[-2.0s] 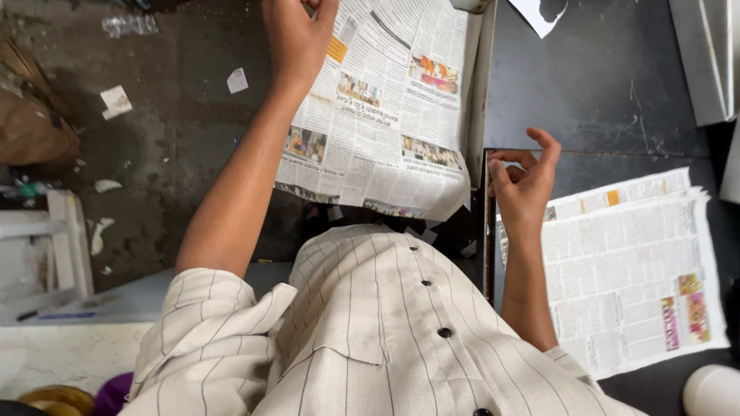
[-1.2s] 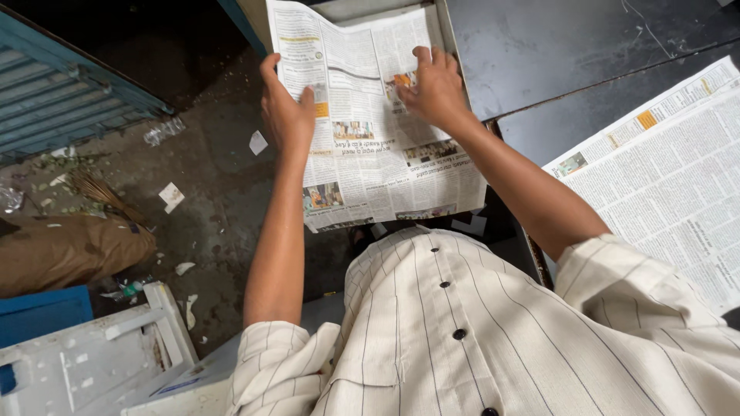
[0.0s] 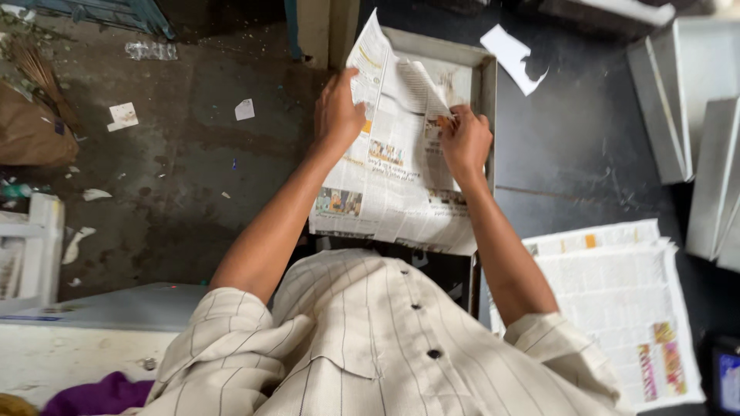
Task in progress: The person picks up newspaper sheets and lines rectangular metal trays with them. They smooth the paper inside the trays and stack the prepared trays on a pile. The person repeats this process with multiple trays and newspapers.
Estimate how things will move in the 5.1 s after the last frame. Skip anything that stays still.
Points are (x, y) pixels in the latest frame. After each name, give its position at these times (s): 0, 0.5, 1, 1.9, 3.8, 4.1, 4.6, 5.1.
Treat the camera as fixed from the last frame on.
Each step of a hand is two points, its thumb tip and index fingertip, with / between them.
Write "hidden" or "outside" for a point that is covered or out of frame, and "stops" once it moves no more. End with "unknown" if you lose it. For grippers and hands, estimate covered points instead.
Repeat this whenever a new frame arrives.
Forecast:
newspaper sheet with orange patch: (399, 144) (420, 109) (406, 131) (414, 148) (437, 148) (434, 146) stops
left hand: (360, 103)/(356, 68) (350, 72)/(354, 40) (352, 83)/(362, 42) (417, 100)/(416, 72) unknown
right hand: (451, 126)/(455, 110) (478, 79)/(512, 43) (415, 95)/(437, 63) (425, 91)/(443, 70) (513, 204)/(527, 186) (510, 221)/(534, 195) (365, 222)/(367, 178) (418, 209)/(448, 222)

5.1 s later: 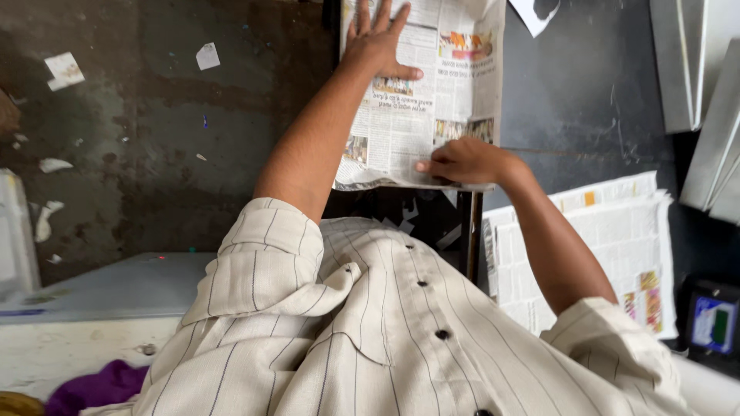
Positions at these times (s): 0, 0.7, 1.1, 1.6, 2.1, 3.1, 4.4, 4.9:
newspaper sheet with orange patch: (425, 87) (421, 88) (425, 92) (407, 92) (406, 88) (427, 91) (430, 94) (441, 84)
left hand: (417, 81)/(405, 2) (418, 84)/(406, 10) (425, 75)/(412, 13) (423, 53)/outside (414, 35)/outside (426, 44)/outside (427, 34)/outside unknown
right hand: (416, 159)/(444, 172) (437, 33)/(454, 21) (458, 31)/(462, 17) (447, 30)/(469, 8) (432, 29)/(454, 7) (371, 124)/(368, 86) (447, 30)/(467, 14) (443, 148)/(437, 139)

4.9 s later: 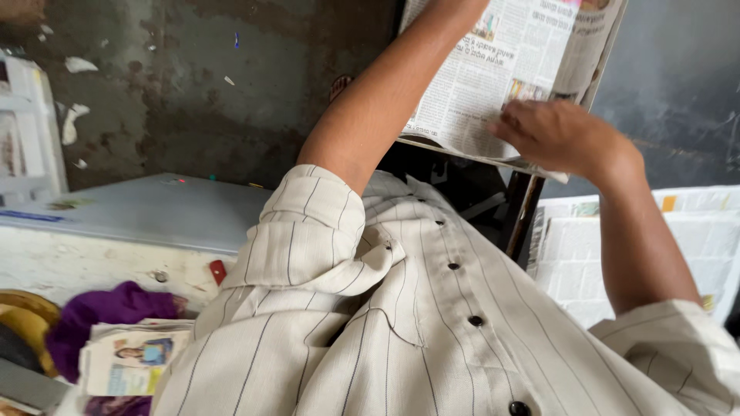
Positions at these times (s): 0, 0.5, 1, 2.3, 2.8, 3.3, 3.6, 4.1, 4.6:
newspaper sheet with orange patch: (509, 58) (524, 54) (515, 43) (488, 61) (480, 66) (485, 50) (486, 51) (474, 52) (481, 55)
right hand: (496, 137)/(489, 124) (418, 157)/(406, 154) (468, 104)/(460, 98) (499, 58)/outside (494, 58)/outside (459, 89)/(451, 41) (389, 145)/(376, 129) (470, 175)/(506, 185) (472, 212)/(476, 151)

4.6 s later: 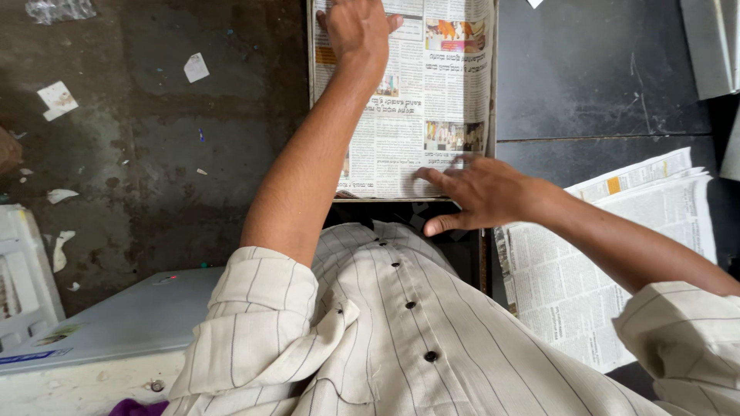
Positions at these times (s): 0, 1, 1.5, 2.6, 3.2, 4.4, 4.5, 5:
newspaper sheet with orange patch: (407, 87) (396, 88) (403, 79) (415, 76) outside outside outside outside
rectangular metal tray: (405, 87) (405, 87) (405, 87) (407, 77) (546, 3) outside outside outside
left hand: (396, 22)/(354, 30) (392, 18)/outside (396, 15)/outside (350, 84)/(335, 59) outside (490, 49)/(459, 3) (492, 53)/(463, 7) (464, 6)/outside
right hand: (433, 227)/(427, 170) (402, 56)/outside (400, 189)/(379, 133) (512, 116)/(509, 107) (603, 163)/(565, 145) outside outside unknown

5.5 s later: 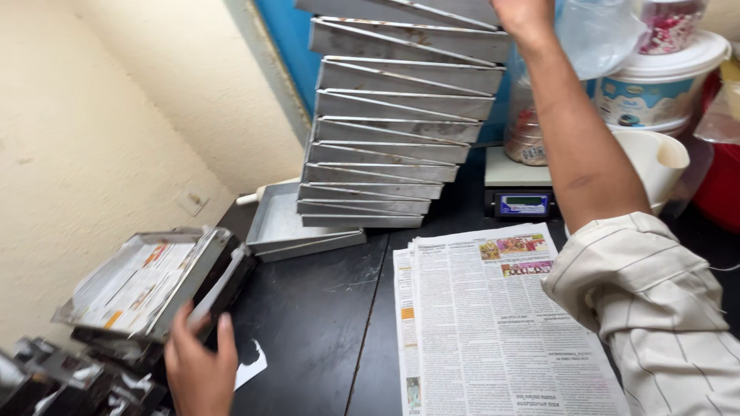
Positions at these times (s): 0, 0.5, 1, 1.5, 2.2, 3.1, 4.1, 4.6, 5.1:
stained rectangular metal tray: (410, 7) outside outside outside (326, 257) outside outside stops
newspaper sheet with pink photos: (503, 329) (503, 329) (503, 329) (503, 329) (503, 329) (503, 329) (529, 275) (523, 245) (368, 345)
left hand: (227, 321)/(186, 304) (403, 58)/(400, 6) (432, 62)/outside (447, 77)/outside (229, 336)/(256, 327) outside outside outside outside
right hand: outside outside outside outside (461, 202)/(472, 189) (300, 331)/(292, 323) (413, 397)/(404, 378) (410, 380)/(406, 373) outside

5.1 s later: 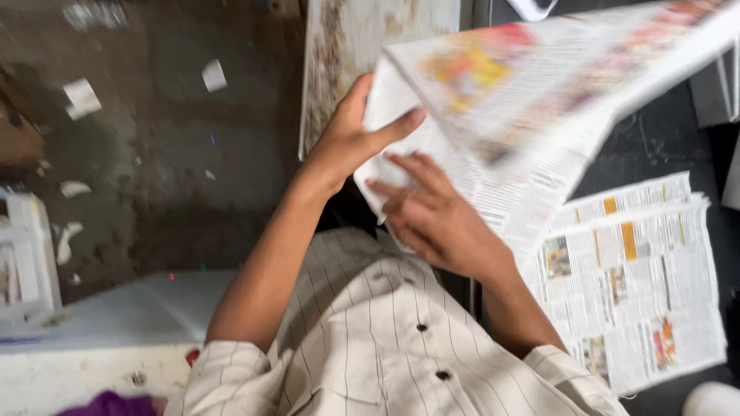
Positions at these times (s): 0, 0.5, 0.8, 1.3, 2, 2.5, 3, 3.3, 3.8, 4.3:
newspaper sheet with pink photos: (509, 133) (406, 57) (395, 63) (397, 64) (391, 67) (391, 75) (397, 61) (389, 61) (390, 83) (390, 88)
left hand: (415, 119)/(400, 81) (324, 50)/(283, 4) (318, 58)/(275, 8) (317, 68)/(271, 8) (315, 78)/(271, 12) (374, 99)/(368, 43) (379, 52)/outside (398, 27)/outside (405, 12)/outside (402, 19)/outside
right hand: (395, 225)/(395, 214) (420, 175)/(418, 155) (444, 159)/(446, 134) (439, 143)/(442, 112) (406, 30)/outside (381, 35)/outside (392, 36)/outside (397, 32)/outside (410, 23)/outside outside

